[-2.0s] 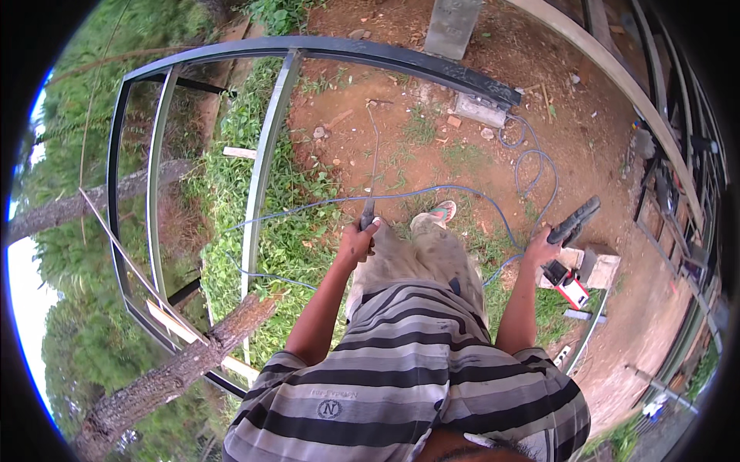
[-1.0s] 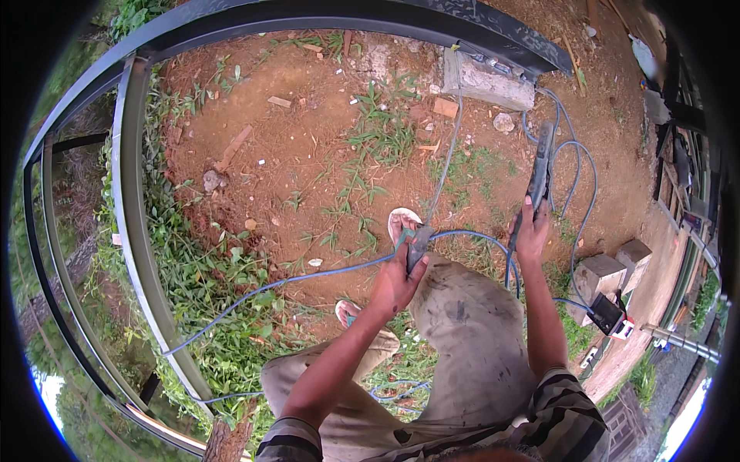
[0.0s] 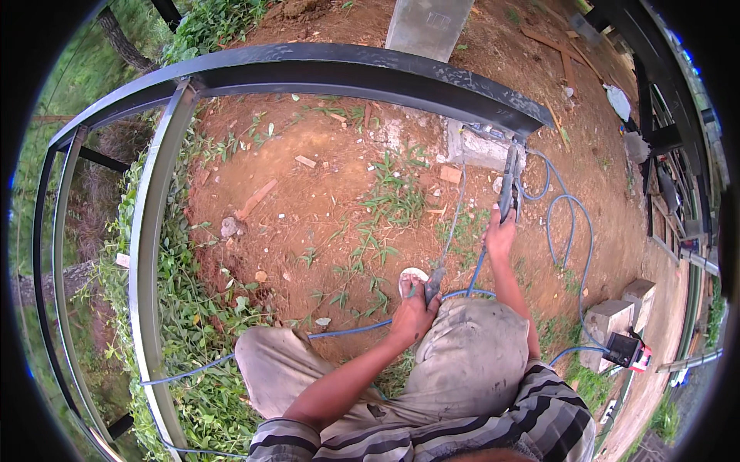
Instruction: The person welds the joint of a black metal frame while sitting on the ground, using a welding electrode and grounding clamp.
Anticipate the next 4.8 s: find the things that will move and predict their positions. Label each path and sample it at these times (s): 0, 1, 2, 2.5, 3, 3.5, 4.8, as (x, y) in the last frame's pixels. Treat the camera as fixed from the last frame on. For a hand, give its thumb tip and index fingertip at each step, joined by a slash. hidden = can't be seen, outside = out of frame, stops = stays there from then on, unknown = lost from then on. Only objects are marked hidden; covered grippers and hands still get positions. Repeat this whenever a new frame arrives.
welding electrode holder with long bent rod: (435, 282) (436, 277) (433, 280) (409, 270) (373, 283) (375, 304) outside
long dark grounding clamp with blue cable: (510, 181) (510, 177) (509, 182) (501, 180) (517, 281) (524, 290) (520, 285)
left hand: (439, 298)/(416, 283) (439, 290)/(422, 284) (438, 291)/(418, 282) (414, 283)/(408, 280) (373, 302)/(370, 298) (376, 323)/(369, 319) outside
right hand: (497, 207)/(501, 212) (502, 204)/(506, 212) (499, 206)/(509, 208) (493, 204)/(502, 208) (497, 295)/(496, 299) (525, 296)/(526, 295) (571, 444)/(562, 443)

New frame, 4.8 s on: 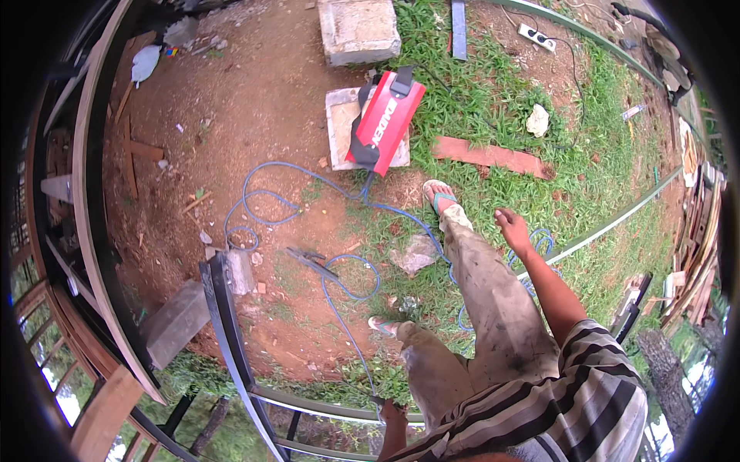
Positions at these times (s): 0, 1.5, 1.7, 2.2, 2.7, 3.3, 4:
welding electrode holder with long bent rod: (379, 402) (415, 340) (419, 351) (407, 382) (373, 392) (346, 345) (322, 313)
long dark grounding clamp with blue cable: (312, 262) (312, 262) (312, 262) (312, 262) (312, 262) (312, 258) (309, 280)
left hand: (390, 397)/(390, 401) (428, 340)/(433, 351) (433, 349)/(438, 357) (417, 383)/(420, 382) (379, 395)/(383, 395) (349, 347)/(349, 349) (328, 315)/(326, 314)
right hand: (497, 212)/(497, 211) (418, 103)/(425, 80) (468, 162)/(471, 147) (469, 279)/(476, 270) (421, 336)/(429, 340) (324, 254)/(333, 242) (319, 267)/(324, 269)

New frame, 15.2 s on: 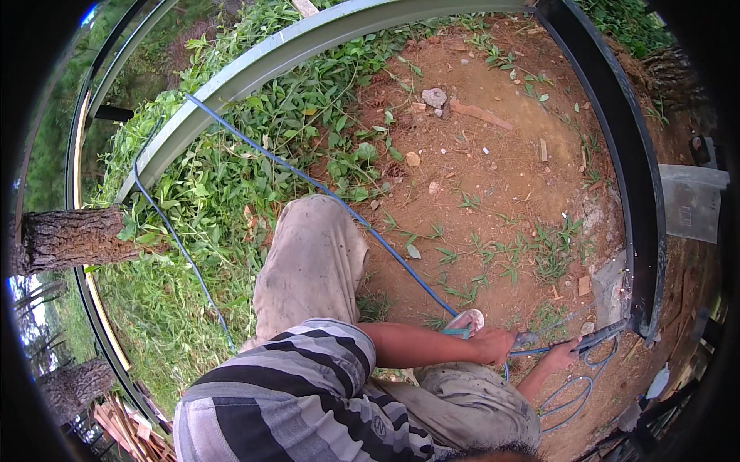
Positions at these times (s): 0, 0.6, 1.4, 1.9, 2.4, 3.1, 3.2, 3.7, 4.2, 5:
welding electrode holder with long bent rod: (525, 340) (518, 344) (474, 280) (434, 288) (426, 291) (429, 290) (431, 291) (439, 277) (499, 310) (503, 325)
long dark grounding clamp with blue cable: (598, 337) (593, 340) (605, 335) (573, 326) (567, 316) (572, 322) (572, 323) (573, 337) (579, 367) (592, 336)
left hand: (500, 355)/(506, 336) (495, 358)/(498, 341) (463, 300)/(458, 285) (429, 304)/(427, 293) (416, 313)/(426, 285) (418, 312)/(431, 284) (419, 313)/(432, 285) (431, 299)/(432, 279) (479, 329)/(476, 312) (489, 334)/(486, 321)
right hand: (582, 334)/(570, 339) (576, 341)/(566, 338) (585, 344)/(574, 349) (556, 332)/(546, 328) (551, 322)/(542, 317) (556, 330)/(547, 324) (556, 331)/(547, 324) (558, 342)/(549, 335) (565, 366)/(555, 363) (578, 340)/(568, 340)

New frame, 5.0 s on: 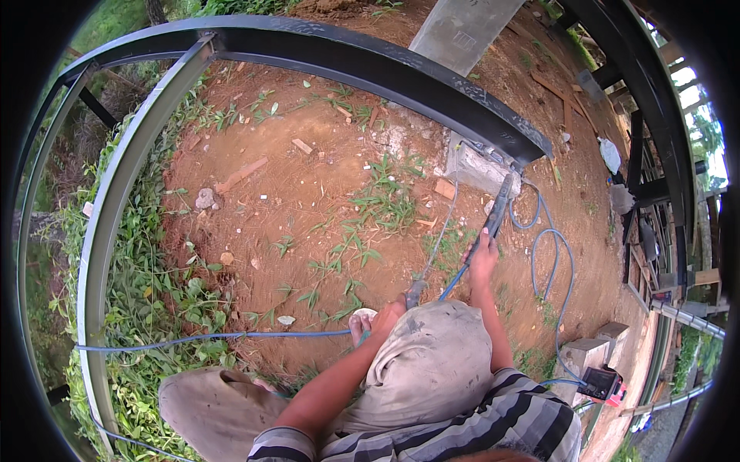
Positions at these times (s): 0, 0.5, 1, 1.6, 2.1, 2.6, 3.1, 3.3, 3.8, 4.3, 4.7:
welding electrode holder with long bent rod: (415, 292) (421, 294) (426, 295) (427, 297) (427, 295) (431, 290) (431, 290) (430, 291) (427, 291) (433, 290) (434, 292)
left hand: (410, 311)/(400, 304) (416, 312)/(406, 306) (418, 312)/(410, 309) (418, 313)/(410, 309) (420, 310)/(413, 307) (422, 308)/(418, 304) stops

